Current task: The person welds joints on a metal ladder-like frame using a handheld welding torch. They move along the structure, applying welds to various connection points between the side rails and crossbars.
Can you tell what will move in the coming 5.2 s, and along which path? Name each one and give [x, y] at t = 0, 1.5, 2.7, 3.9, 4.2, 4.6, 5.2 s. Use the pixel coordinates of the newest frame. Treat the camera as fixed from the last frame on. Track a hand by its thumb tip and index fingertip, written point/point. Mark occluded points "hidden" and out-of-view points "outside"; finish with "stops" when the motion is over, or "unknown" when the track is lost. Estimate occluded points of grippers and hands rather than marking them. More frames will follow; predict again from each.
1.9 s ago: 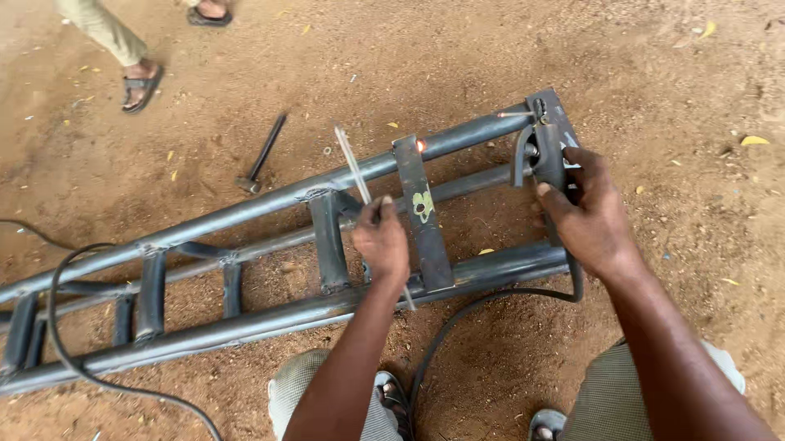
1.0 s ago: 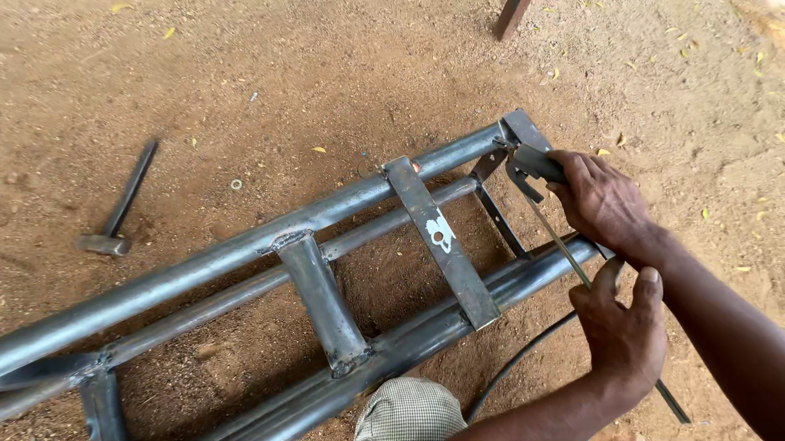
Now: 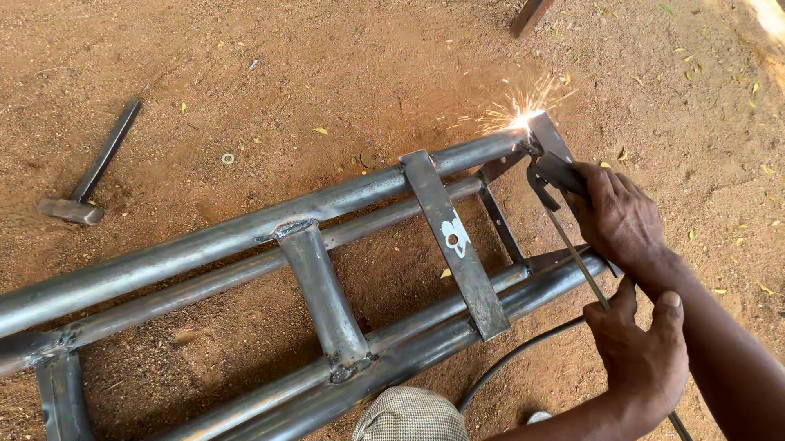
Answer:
pair of thin grey welding rods: [616, 321] [600, 310] stops
left hand: [678, 299]/[631, 274] [659, 284]/[580, 258] [664, 293]/[591, 270] [662, 295]/[596, 256] [664, 292]/[610, 276] [663, 294]/[608, 271] [661, 294]/[607, 285]

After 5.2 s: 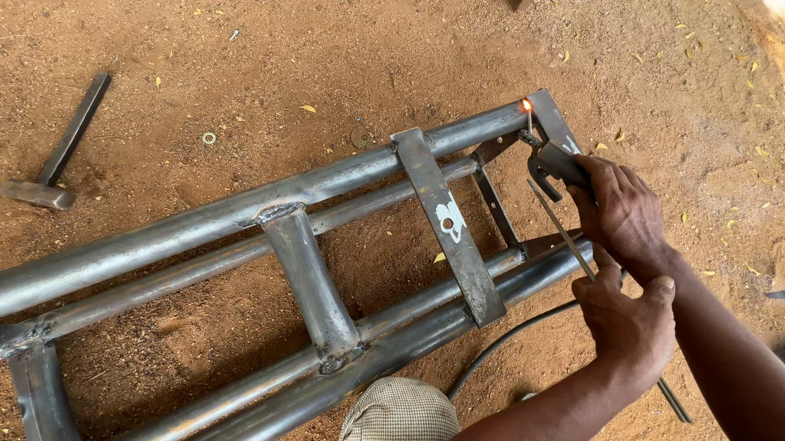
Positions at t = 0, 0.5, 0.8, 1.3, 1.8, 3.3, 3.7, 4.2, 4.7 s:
black welding electrode holder with cable: [564, 167] [563, 167] [564, 167] [565, 167] [565, 166] [665, 279] [666, 318] [661, 311] [655, 309]
pair of thin grey welding rods: [606, 300] [605, 299] [604, 298] [605, 301] [606, 301] [660, 401] [656, 433] [647, 430] [644, 433]
left hand: [666, 281]/[608, 271] [665, 280]/[617, 269] [665, 283]/[607, 255] [666, 284]/[596, 249] [667, 284]/[617, 274] [742, 433]/[661, 373] outside/[688, 408] outside/[662, 408] outside/[663, 412]
right hand: [571, 190]/[581, 161] [569, 188]/[581, 160] [570, 191]/[582, 164] [571, 190]/[583, 162] [571, 191]/[582, 162] [660, 301]/[691, 275] [662, 337]/[690, 313] [655, 328]/[685, 316] [656, 328]/[677, 308]

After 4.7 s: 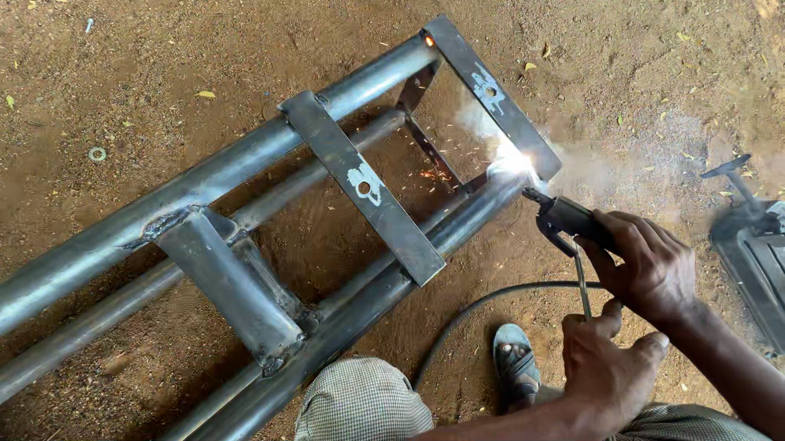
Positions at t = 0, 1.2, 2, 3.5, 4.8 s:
pair of thin grey welding rods: [591, 343] [581, 328] stops
left hand: [662, 338]/[607, 317] [629, 319]/[600, 297] [617, 321]/[592, 304] [623, 324]/[598, 298] [625, 325]/[598, 295]

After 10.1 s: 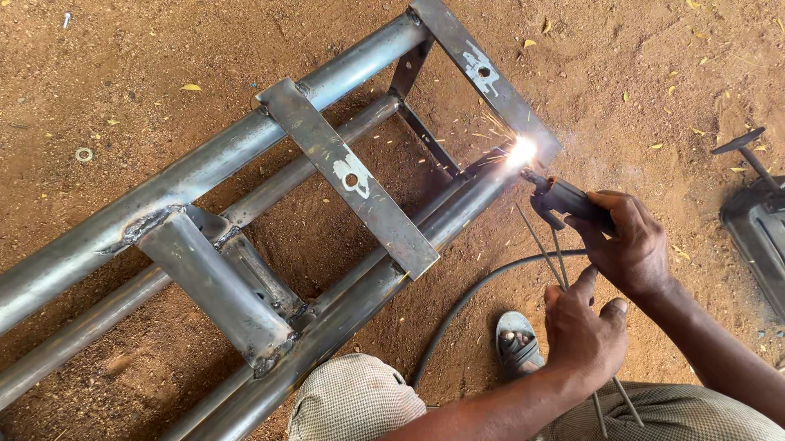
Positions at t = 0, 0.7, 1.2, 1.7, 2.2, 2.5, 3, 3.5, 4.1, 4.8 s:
black welding electrode holder with cable: [579, 203] [581, 204] [584, 209] [581, 206] [582, 204] [582, 203] [583, 203] [665, 173] [692, 116] [616, 49]
pair of thin grey welding rods: [574, 310] [574, 310] [578, 314] [576, 310] [574, 308] [573, 307] [574, 308] [585, 325] [587, 195] [503, 166]
left hand: [624, 307]/[592, 267] [623, 308]/[593, 268] [626, 310]/[590, 275] [625, 309]/[589, 272] [626, 305]/[593, 264] [626, 304]/[597, 264] [624, 304]/[591, 264] [603, 314]/[605, 294] [578, 226]/[592, 206] [528, 196]/[505, 190]
right hand: [569, 224]/[594, 199] [571, 223]/[593, 199] [574, 226]/[601, 204] [572, 225]/[596, 202] [570, 225]/[598, 201] [571, 224]/[598, 200] [577, 222]/[600, 201] [663, 192]/[686, 188] [703, 100]/[699, 98] [625, 43]/[600, 38]

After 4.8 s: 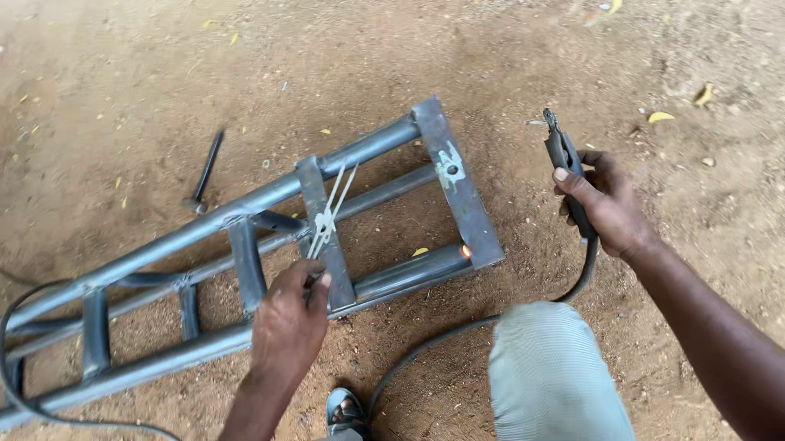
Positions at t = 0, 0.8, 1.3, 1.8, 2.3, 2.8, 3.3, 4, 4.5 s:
black welding electrode holder with cable: [569, 175] [528, 131] [521, 124] [506, 130] [501, 119] [494, 113] stops
pair of thin grey welding rods: [313, 255] [359, 160] [401, 176] [400, 228] [431, 225] [428, 224] [430, 221] [432, 223] [442, 222]
left hand: [319, 280]/[316, 270] [368, 177]/[367, 160] [423, 187]/[410, 177] [414, 228]/[401, 222] [447, 230]/[437, 225] [444, 230]/[433, 226] [445, 227]/[435, 224] [448, 227]/[437, 225] [458, 227]/[449, 224]
right hand: [557, 175]/[572, 157] [513, 144]/[538, 131] [516, 142]/[520, 115] [504, 145]/[503, 123] [494, 132]/[497, 110] [487, 125]/[489, 104] stops

